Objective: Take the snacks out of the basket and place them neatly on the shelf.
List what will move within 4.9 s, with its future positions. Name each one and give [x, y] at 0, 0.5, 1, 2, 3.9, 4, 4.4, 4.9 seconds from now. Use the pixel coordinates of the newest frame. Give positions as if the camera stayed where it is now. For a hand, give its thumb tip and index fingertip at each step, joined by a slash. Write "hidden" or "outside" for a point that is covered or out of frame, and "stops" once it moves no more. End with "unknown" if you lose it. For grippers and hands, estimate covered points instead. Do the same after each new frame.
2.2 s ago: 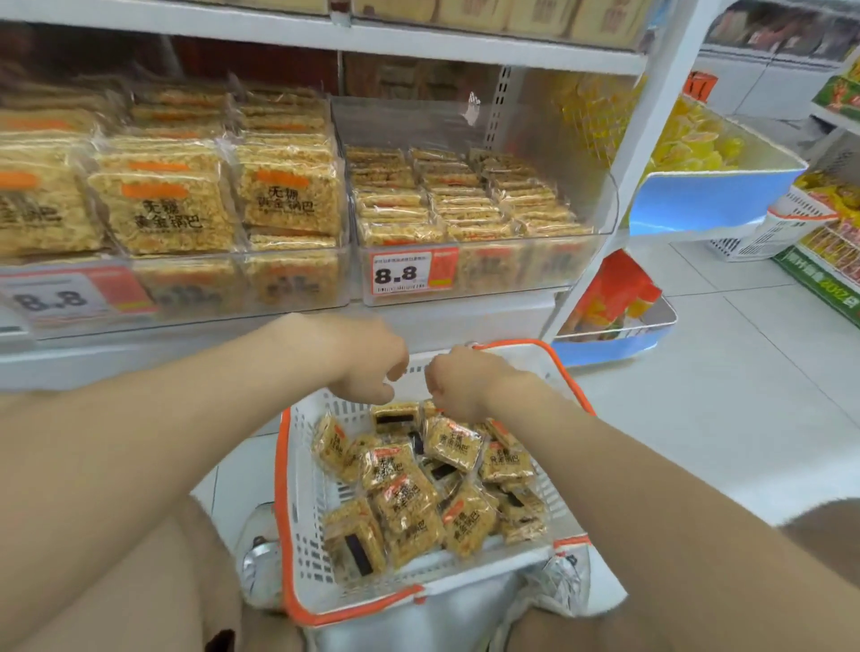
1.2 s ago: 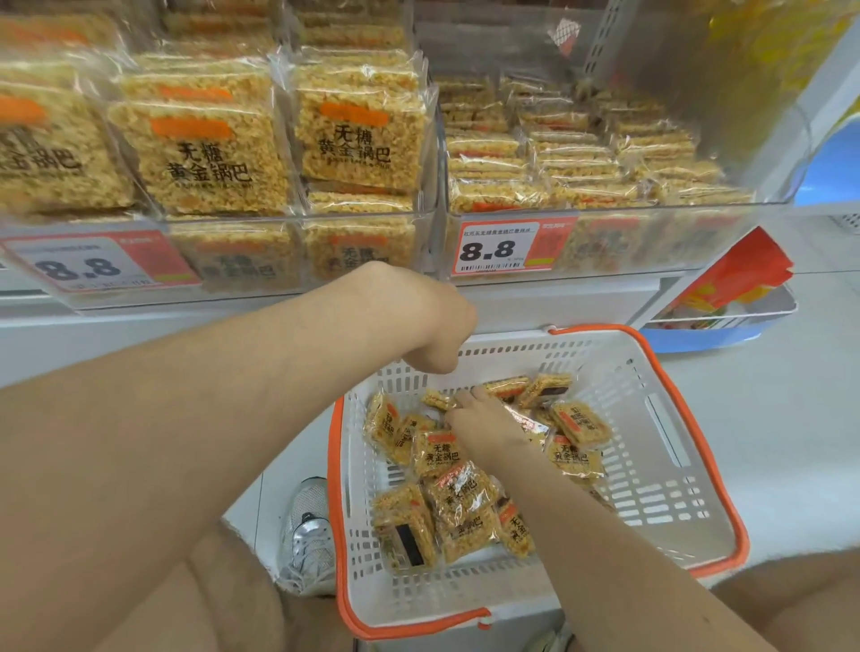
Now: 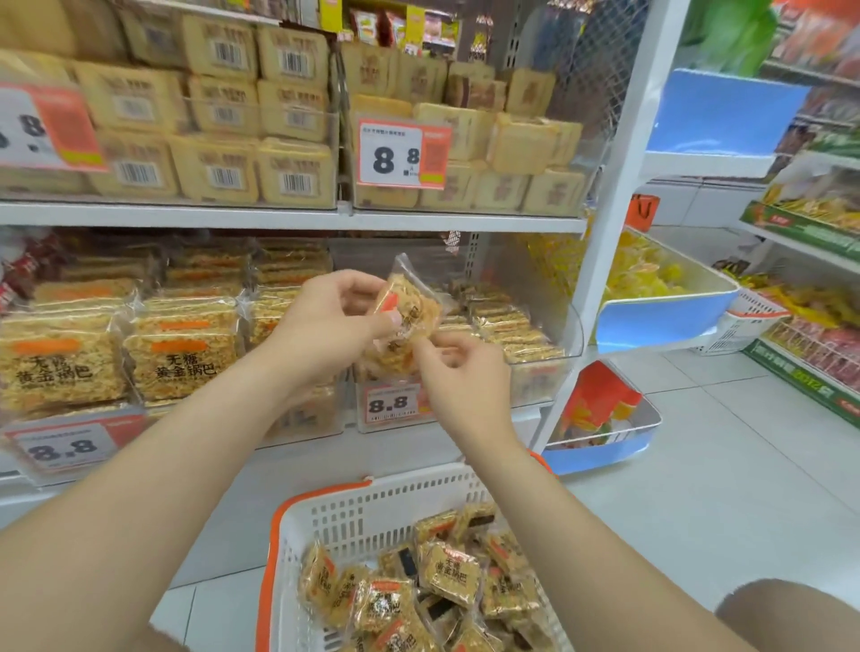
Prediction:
small rice cracker packet: [400, 317] [390, 299] [391, 282] [365, 265] stops
small rice cracker packet: hidden hidden hidden hidden hidden outside [389, 559] [413, 444]
left hand: [402, 314]/[397, 291] [398, 282]/[386, 265] [356, 309]/[334, 265] [354, 298]/[332, 285] unknown
right hand: [424, 342]/[422, 346] [399, 303]/[391, 274] [412, 289]/[402, 262] [390, 305]/[364, 247] unknown

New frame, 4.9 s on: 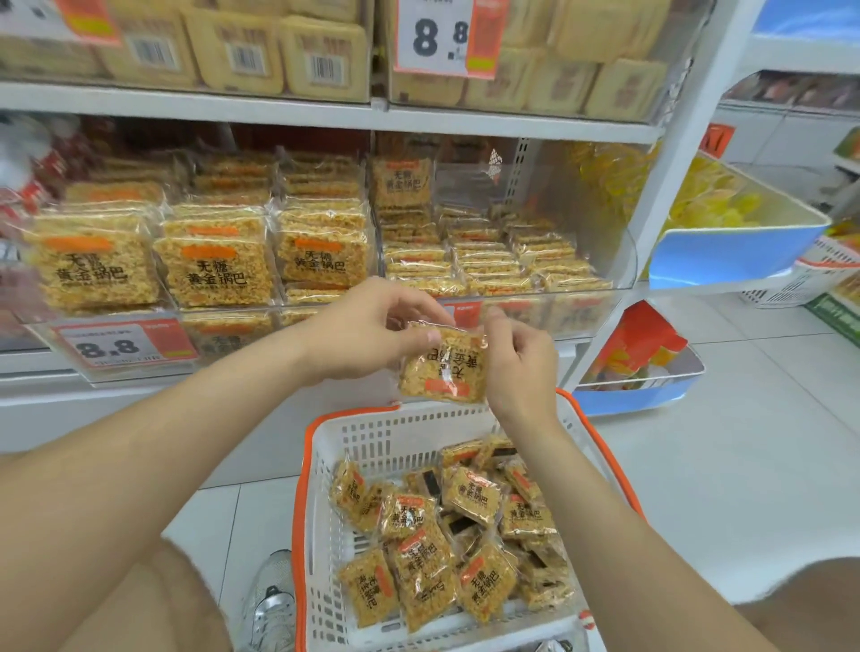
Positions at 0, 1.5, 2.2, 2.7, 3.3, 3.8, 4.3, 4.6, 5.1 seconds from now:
small rice cracker packet: [445, 364] [435, 181] [397, 181] [402, 186] stops
small rice cracker packet: [348, 487] [348, 487] [348, 487] [348, 487] [348, 487] [351, 474] [354, 459] [380, 413] [422, 299]
left hand: [443, 334]/[456, 324] [393, 262]/[374, 251] [392, 267]/[373, 259] [394, 268]/[388, 266] [351, 402]/[350, 412] [366, 404]/[369, 405] [348, 398]/[363, 404] [347, 393]/[386, 386] [428, 311]/[424, 296]
right hand: [491, 306]/[495, 359] [465, 201]/[469, 194] [431, 219]/[420, 155] [463, 259]/[445, 270] [393, 475]/[375, 463] [363, 496]/[343, 474] [356, 435]/[356, 420] [360, 416]/[403, 389] [482, 273]/[478, 271]

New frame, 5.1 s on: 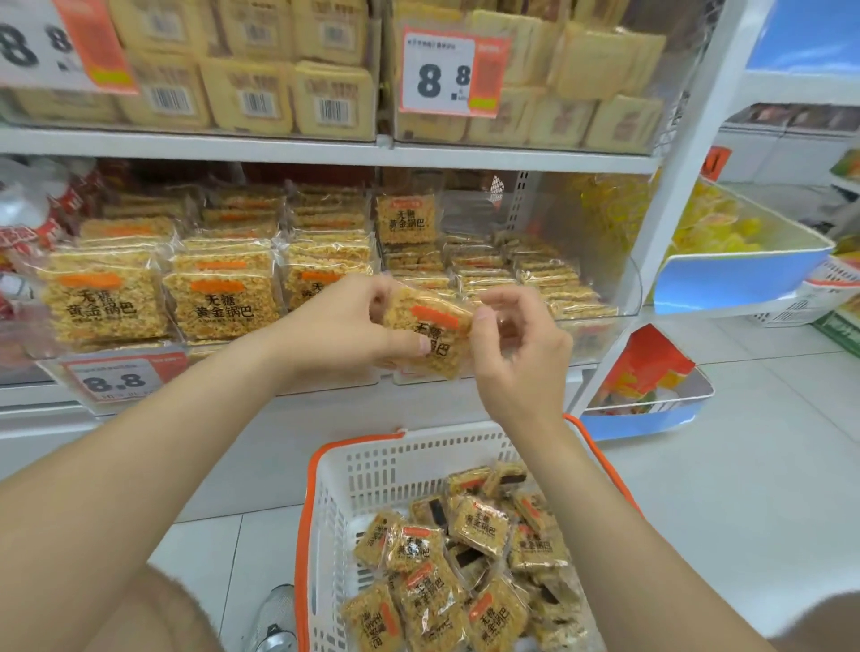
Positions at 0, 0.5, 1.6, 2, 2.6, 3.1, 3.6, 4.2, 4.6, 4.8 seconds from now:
small rice cracker packet: [427, 329] [440, 281] [404, 219] stops
small rice cracker packet: [507, 477] [507, 477] [507, 477] [507, 477] hidden hidden [494, 465] [468, 388] [457, 287] [458, 270]
left hand: [435, 345]/[430, 329] [424, 279]/[405, 241] [405, 298]/[375, 239] [407, 293]/[378, 230] [435, 434]/[413, 438] [424, 468]/[417, 463] [422, 456]/[418, 454] [475, 416]/[461, 396] [452, 264]/[437, 274] [473, 291]/[449, 262]
right hand: [488, 306]/[483, 304] [453, 286]/[483, 260] [444, 242]/[423, 196] [431, 248]/[422, 225] [464, 442]/[468, 445] [508, 502]/[494, 487] [494, 473]/[498, 465] [509, 358]/[512, 403] [489, 277]/[489, 258] [471, 231]/[483, 207]

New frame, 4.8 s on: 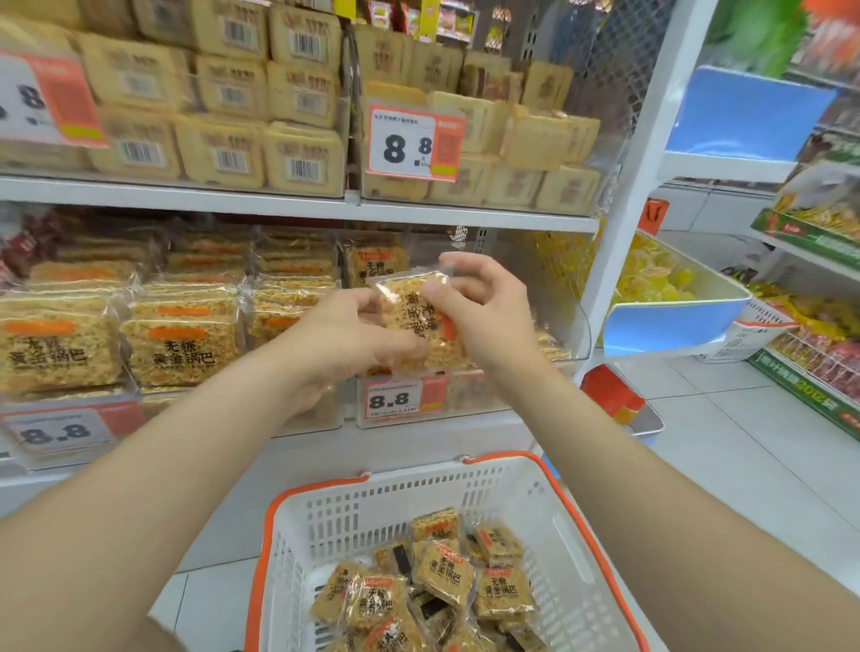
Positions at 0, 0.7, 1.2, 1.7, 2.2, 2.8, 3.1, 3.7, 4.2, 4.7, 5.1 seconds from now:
small rice cracker packet: [419, 320] [408, 277] [377, 276] stops
small rice cracker packet: [390, 637] [390, 637] [390, 637] [390, 637] [390, 637] [402, 636] [408, 635] [419, 634] [455, 472] [423, 331] [408, 289]
left hand: [433, 341]/[411, 313] [367, 300]/[346, 268] [361, 306]/[336, 278] [360, 305]/[336, 274] [433, 387]/[396, 399] [398, 609]/[397, 623] outside/[425, 612] [417, 629]/[427, 597] [476, 445]/[467, 425] [400, 307]/[412, 293] [360, 310]/[348, 284]
right hand: [432, 285]/[443, 263] [414, 266]/[416, 249] [394, 281]/[400, 250] [383, 284]/[397, 256] [439, 328]/[433, 333] [510, 574]/[504, 571] [458, 549]/[444, 537] [474, 528]/[464, 518] [474, 462]/[483, 438] [450, 322]/[461, 310] [430, 285]/[444, 272]

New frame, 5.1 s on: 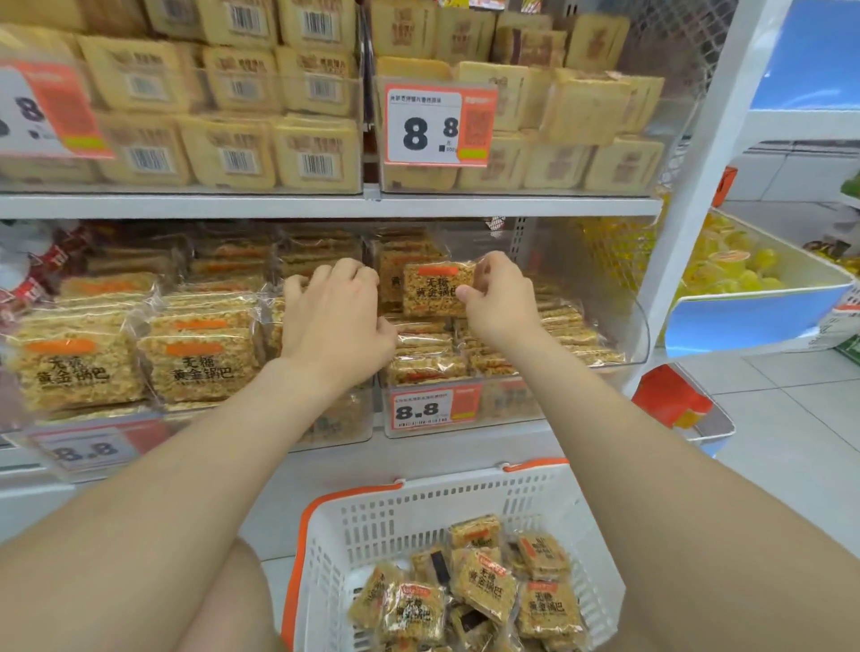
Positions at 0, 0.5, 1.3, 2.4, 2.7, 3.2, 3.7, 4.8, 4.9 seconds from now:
small rice cracker packet: [438, 289] [409, 288] [408, 282] [408, 282] [408, 282] [408, 282] [408, 282] hidden hidden
small rice cracker packet: [413, 612] [413, 612] [413, 612] [418, 619] [442, 606] [542, 497] [503, 374] [417, 292] [414, 298]
left hand: [384, 316]/[372, 287] [377, 313]/[374, 294] [447, 365]/[420, 377] [388, 637]/[406, 582] [444, 601]/[439, 587] [540, 476]/[542, 458] [505, 423]/[507, 329] [395, 330]/[387, 262] [390, 331]/[389, 271]
right hand: [462, 285]/[477, 269] [434, 289]/[437, 276] [501, 469]/[492, 478] [484, 521]/[463, 508] [492, 509]/[473, 500] [565, 464]/[559, 459] [528, 329]/[502, 334] [439, 280]/[456, 270] [436, 284]/[457, 272]

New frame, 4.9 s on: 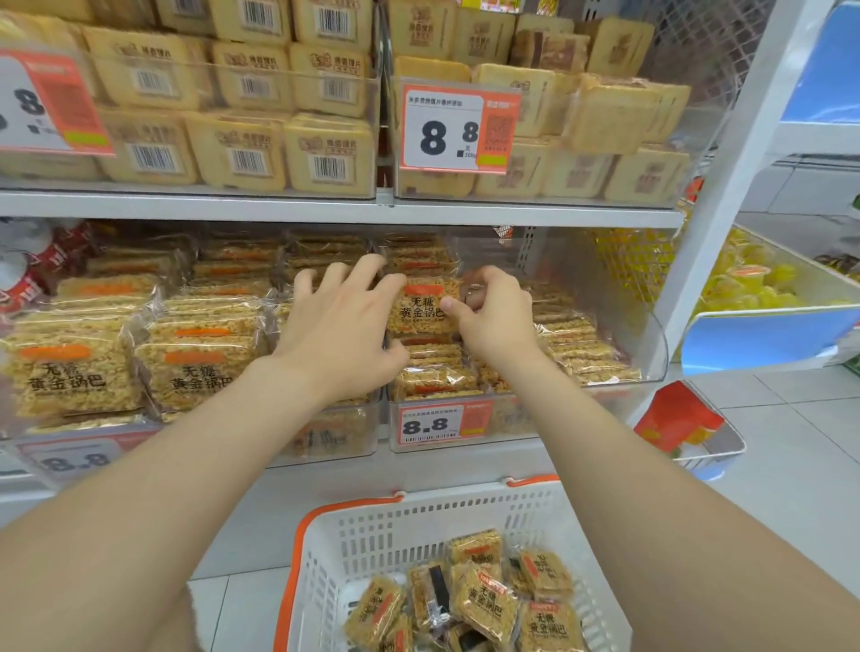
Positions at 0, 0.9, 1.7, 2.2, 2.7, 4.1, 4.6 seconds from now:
small rice cracker packet: [485, 602] [485, 602] [485, 602] [473, 580] [457, 552] [434, 318] [443, 319]
left hand: [400, 342]/[399, 279] [417, 335]/[412, 296] [476, 561]/[458, 561] unknown
right hand: [447, 293]/[468, 280] [491, 309]/[489, 297] [531, 576]/[536, 589] unknown

